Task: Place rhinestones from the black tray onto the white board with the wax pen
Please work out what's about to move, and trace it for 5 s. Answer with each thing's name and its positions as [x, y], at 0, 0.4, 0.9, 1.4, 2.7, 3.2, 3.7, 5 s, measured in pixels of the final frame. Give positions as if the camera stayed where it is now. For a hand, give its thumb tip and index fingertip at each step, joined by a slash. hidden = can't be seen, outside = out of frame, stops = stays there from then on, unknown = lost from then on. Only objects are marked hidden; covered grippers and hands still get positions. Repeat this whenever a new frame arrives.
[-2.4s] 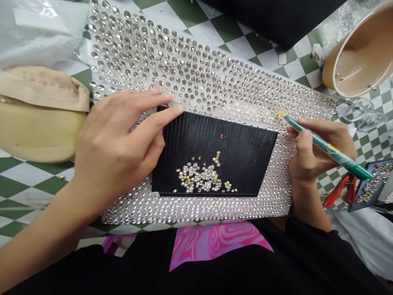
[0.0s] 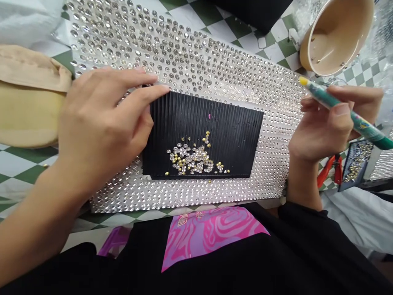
green wax pen with yellow tip: [344, 112] [325, 120] [315, 123] [305, 125] [293, 166] [317, 168] [259, 146] [326, 122]
left hand: [143, 110]/[167, 87] [142, 108]/[167, 86] [139, 108]/[166, 87] [142, 109]/[168, 87] [153, 102]/[172, 87] [149, 103]/[173, 85] [147, 105]/[168, 88] [144, 108]/[165, 88]
right hand: [335, 108]/[332, 91] [308, 111]/[305, 98] [298, 114]/[296, 101] [285, 117]/[286, 106] [281, 160]/[277, 153] [279, 153]/[264, 147] [228, 143]/[220, 143] [287, 112]/[280, 100]

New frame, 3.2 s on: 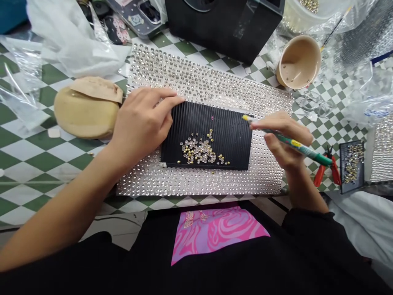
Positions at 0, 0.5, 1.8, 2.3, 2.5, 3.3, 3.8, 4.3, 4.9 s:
green wax pen with yellow tip: [287, 140] [249, 135] [289, 111] [290, 112] [286, 113] [277, 124] [250, 140] [253, 140] [255, 137]
left hand: [168, 111]/[185, 98] [166, 111]/[182, 100] [164, 113]/[180, 99] [162, 117]/[183, 97] [162, 118]/[183, 94] [163, 116]/[183, 98] stops
right hand: [262, 135]/[249, 130] [226, 136]/[219, 136] [265, 109]/[258, 100] [268, 106]/[263, 102] [265, 108]/[260, 104] [248, 127]/[240, 114] [225, 142]/[215, 139] [227, 141]/[219, 140] [232, 137]/[222, 135]

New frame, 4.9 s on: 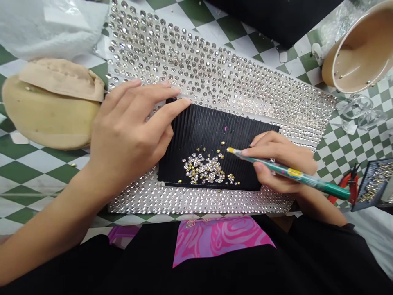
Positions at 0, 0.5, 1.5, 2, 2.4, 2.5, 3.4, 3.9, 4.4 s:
green wax pen with yellow tip: [287, 172] [329, 141] [275, 177] [314, 159] [329, 141] [328, 141] [279, 180] [282, 179] [283, 180]
right hand: [251, 160]/[240, 158] [297, 126]/[291, 118] [241, 168]/[231, 168] [275, 144]/[267, 136] [299, 123]/[289, 119] [296, 123]/[286, 118] [243, 169]/[233, 172] [247, 168]/[237, 172] [249, 167]/[238, 175]

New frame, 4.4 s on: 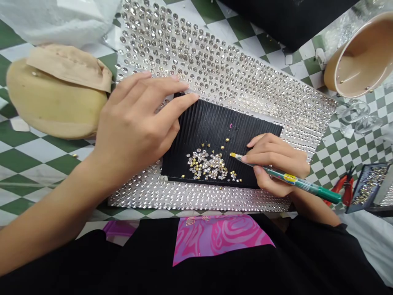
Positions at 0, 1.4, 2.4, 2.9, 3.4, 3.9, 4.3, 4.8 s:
green wax pen with yellow tip: [286, 177] [286, 180] [274, 173] [273, 162] [271, 161] [272, 167] [271, 170] [336, 154]
left hand: [170, 113]/[195, 94] [174, 112]/[194, 95] [178, 110]/[196, 95] [177, 110]/[200, 96] [176, 106]/[197, 91] [166, 104]/[193, 91] [185, 115]/[183, 118] [179, 116]/[187, 114]
right hand: [252, 164]/[241, 171] [251, 167]/[240, 169] [244, 162]/[235, 166] [250, 156]/[240, 159] [248, 156]/[238, 158] [248, 158]/[239, 161] [246, 160]/[237, 165] [301, 132]/[292, 133]

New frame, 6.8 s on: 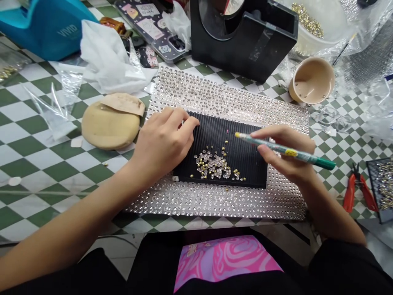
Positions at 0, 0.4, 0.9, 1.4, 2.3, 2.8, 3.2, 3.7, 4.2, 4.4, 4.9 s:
green wax pen with yellow tip: [285, 150] [265, 157] [267, 157] [276, 156] [270, 152] [267, 151] [265, 151] [269, 151] [271, 150] [280, 145] [299, 127]
right hand: [254, 145]/[250, 141] [240, 154]/[237, 158] [241, 155]/[239, 158] [249, 150]/[244, 152] [248, 151]/[240, 151] [246, 149]/[239, 147] [246, 149]/[239, 147] [249, 148]/[241, 148] [251, 147]/[244, 149] [259, 141]/[252, 140] [280, 122]/[273, 121]

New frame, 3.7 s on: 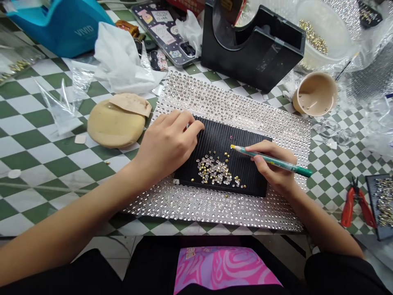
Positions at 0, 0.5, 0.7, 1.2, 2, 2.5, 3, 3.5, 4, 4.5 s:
green wax pen with yellow tip: [271, 160] [273, 159] [283, 155] [302, 138] [302, 140] [272, 163] [266, 164] [265, 164] [315, 135] [301, 135]
right hand: [251, 155]/[244, 155] [253, 154]/[246, 155] [262, 149]/[255, 148] [283, 131]/[276, 130] [285, 131]/[277, 132] [250, 159]/[240, 160] [246, 162]/[236, 161] [246, 162]/[234, 163] [295, 125]/[284, 123] [281, 126]/[273, 127]

